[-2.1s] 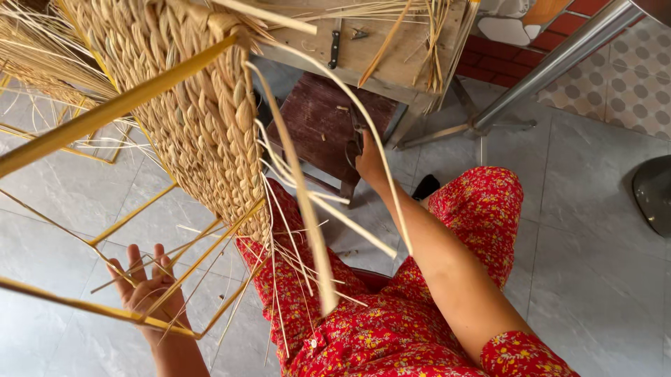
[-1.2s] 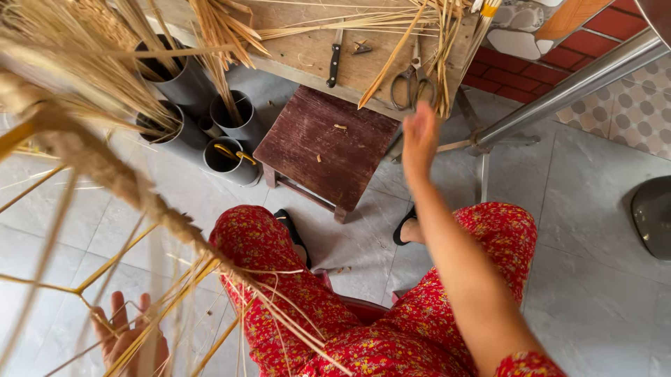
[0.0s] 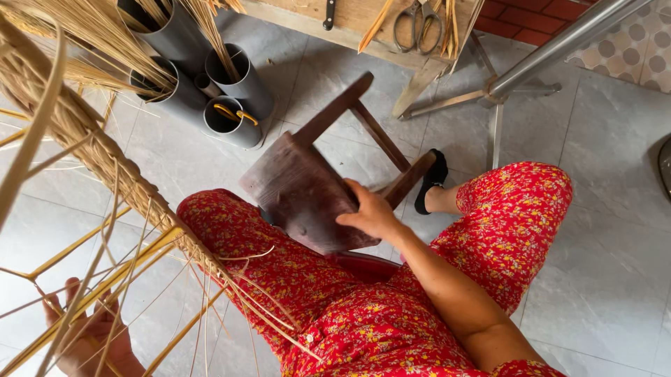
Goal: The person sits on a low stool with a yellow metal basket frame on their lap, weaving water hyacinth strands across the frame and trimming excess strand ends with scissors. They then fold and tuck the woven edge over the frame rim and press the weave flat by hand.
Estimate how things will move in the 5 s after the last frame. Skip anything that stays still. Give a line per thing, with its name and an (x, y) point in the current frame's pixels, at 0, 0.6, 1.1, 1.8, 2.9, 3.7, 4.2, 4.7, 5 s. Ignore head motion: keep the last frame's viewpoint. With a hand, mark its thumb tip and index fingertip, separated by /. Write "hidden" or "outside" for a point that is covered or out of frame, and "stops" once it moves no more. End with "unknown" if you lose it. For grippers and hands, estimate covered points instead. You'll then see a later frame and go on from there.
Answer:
yellow metal basket frame with woven panel: (94, 173) (127, 148) (360, 123) (426, 121) (392, 154) (441, 127) (434, 137) (406, 150) (384, 153)
small dark wooden stool: (330, 173) (372, 148) (353, 210) (353, 210) (353, 210) (353, 210) (353, 210) hidden hidden
left hand: (50, 318)/(50, 295) (77, 288)/(53, 275) (175, 219)/(110, 177) (259, 163)/(269, 97) (224, 155)/(227, 137) (288, 139)/(275, 113) (285, 125)/(288, 114) (277, 178)/(280, 182) (279, 180)/(276, 182)
right hand: (337, 220)/(344, 177) (371, 210)/(359, 184) (546, 149)/(487, 95) (445, 232)/(467, 193) (535, 127)/(527, 117) (601, 178)/(596, 172) (628, 184)/(625, 162) (560, 146)/(597, 126) (339, 126)/(325, 122)

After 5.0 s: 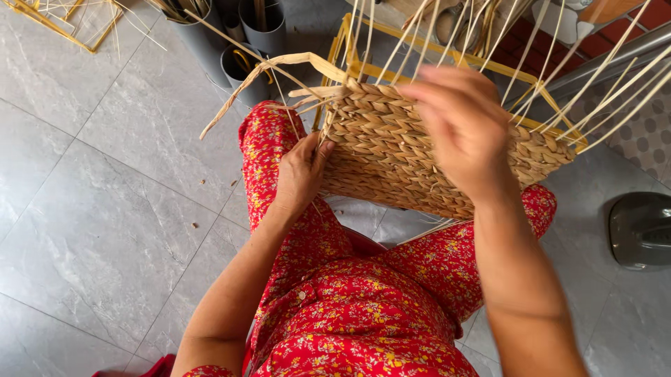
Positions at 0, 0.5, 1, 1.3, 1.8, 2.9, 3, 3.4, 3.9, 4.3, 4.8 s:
yellow metal basket frame with woven panel: (425, 141) (414, 135) (411, 133) (414, 133) (416, 134) (429, 134) (427, 136) (429, 136) (430, 137) (430, 142) (429, 144)
long water hyacinth weaving strand: (267, 63) (265, 54) (313, 15) (305, 3) (337, 11) (217, 22) (222, 22) (249, 13) (325, 28) (322, 29) (236, 27)
left hand: (330, 143)/(324, 145) (324, 146)/(318, 130) (334, 111)/(329, 96) (331, 87)/(331, 69) (330, 72)/(337, 75) (353, 78)/(350, 77) (352, 78)/(351, 77) (350, 77)/(357, 78) (344, 78)/(342, 62) (338, 77)/(340, 58) (331, 69)/(330, 65)
right hand: (425, 101)/(418, 95) (327, 76)/(336, 64) (324, 48)/(333, 53) (329, 45)/(334, 49) (336, 40)/(337, 42) (375, 89)/(377, 82) (375, 85)/(378, 82) (380, 90)/(385, 90) (364, 83)/(367, 77) (357, 80)/(365, 72) (336, 82)/(326, 70)

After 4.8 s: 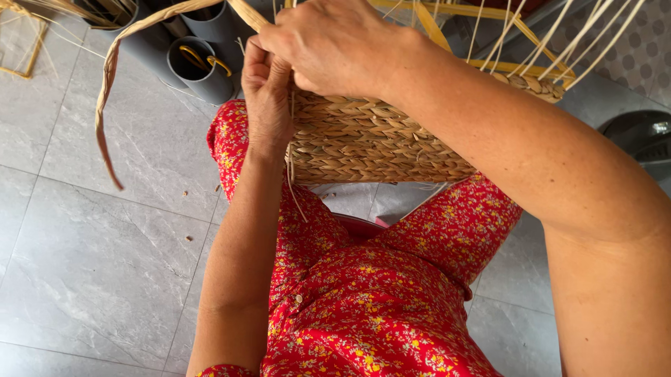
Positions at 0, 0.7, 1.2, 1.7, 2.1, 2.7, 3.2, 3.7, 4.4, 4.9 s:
yellow metal basket frame with woven panel: (409, 115) (403, 111) (408, 102) (412, 109) (421, 107) (423, 104) (417, 109) (419, 105) (416, 101) (423, 99)
long water hyacinth weaving strand: (157, 17) (157, 37) (167, 100) (270, 204) (279, 222) (275, 179) (453, 23) (417, 84) (403, 87) (418, 102)
left hand: (283, 48)/(282, 43) (282, 53)/(274, 44) (291, 56)/(273, 60) (294, 69)/(298, 44) (308, 66)/(304, 50) (305, 44)/(293, 32) (305, 50)/(309, 42) (311, 43)/(308, 36) (307, 41)/(305, 36) (307, 34)/(298, 27)
right hand: (290, 63)/(276, 51) (274, 61)/(286, 50) (298, 90)/(300, 81) (314, 105)/(318, 99) (333, 80)/(335, 83) (308, 76)/(308, 66) (406, 47)/outside (429, 71)/(435, 71) (371, 126)/(397, 84) (329, 113)/(323, 94)

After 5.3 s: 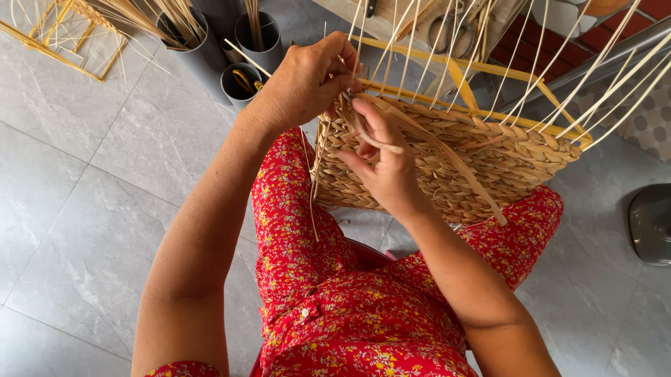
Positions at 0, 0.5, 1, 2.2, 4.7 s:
yellow metal basket frame with woven panel: (440, 149) (438, 148) (443, 148) (426, 147) (441, 154)
long water hyacinth weaving strand: (440, 149) (465, 157) (459, 162) (401, 117) (430, 157)
left hand: (356, 76)/(349, 66) (364, 91)/(359, 85) (366, 87)/(360, 83) (348, 83)/(357, 88) (301, 107)/(307, 103)
right hand: (341, 156)/(357, 112) (397, 93)/(398, 65) (377, 101)/(378, 95) (399, 96)/(420, 103) (533, 290)/(538, 294)

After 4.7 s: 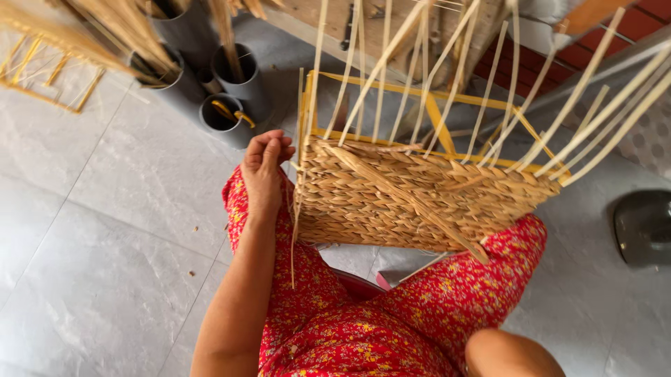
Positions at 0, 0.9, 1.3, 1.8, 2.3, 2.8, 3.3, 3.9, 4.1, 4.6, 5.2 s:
yellow metal basket frame with woven panel: (419, 183) (416, 189) (414, 185) (413, 188) (412, 191) (419, 186) (422, 189) (406, 181) (409, 183) (427, 184) (424, 177)
straight water hyacinth strand: hidden (414, 36) (414, 36) (414, 36) (429, 35) outside outside outside stops
left hand: (272, 140)/(279, 135) (296, 142)/(302, 138) (322, 67)/(326, 62) (376, 83)/(391, 65) (371, 64)/(374, 55) (340, 17)/(336, 12) (292, 17)/(294, 28) (268, 199)/(265, 183) (295, 183)/(293, 164) (309, 187)/(300, 162) (303, 180)/(306, 164)
right hand: (507, 376)/outside (508, 197)/(511, 191) (496, 197)/(499, 192) (495, 198)/(495, 196) (492, 199)/(494, 196) (491, 197)/(496, 191) (495, 198)/(500, 194) (502, 198)/(503, 191) (530, 214)/(541, 201) (518, 213)/(549, 199) (512, 207)/(526, 192)

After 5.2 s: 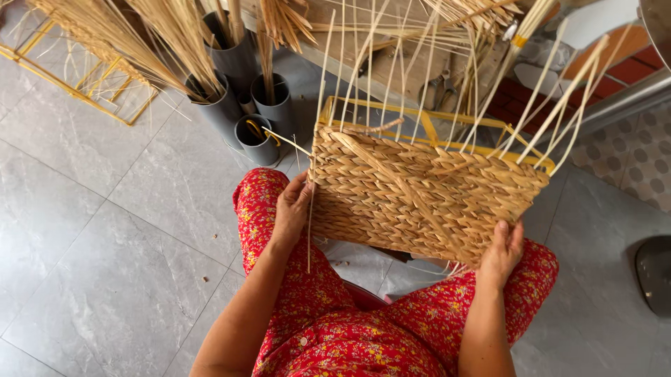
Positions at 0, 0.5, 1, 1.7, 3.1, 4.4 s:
yellow metal basket frame with woven panel: (419, 188) (407, 187) (403, 184) (395, 180) (377, 165) (391, 213)
left hand: (311, 184)/(315, 171) (310, 176)/(318, 168) (309, 177)/(317, 169) (306, 171)/(313, 163) (309, 155)/(302, 142) (282, 191)/(288, 182)
right hand: (502, 221)/(516, 209) (501, 222)/(506, 212) (495, 225)/(498, 216) (490, 226)/(489, 219) (483, 232)/(490, 222) (487, 256)/(500, 248)

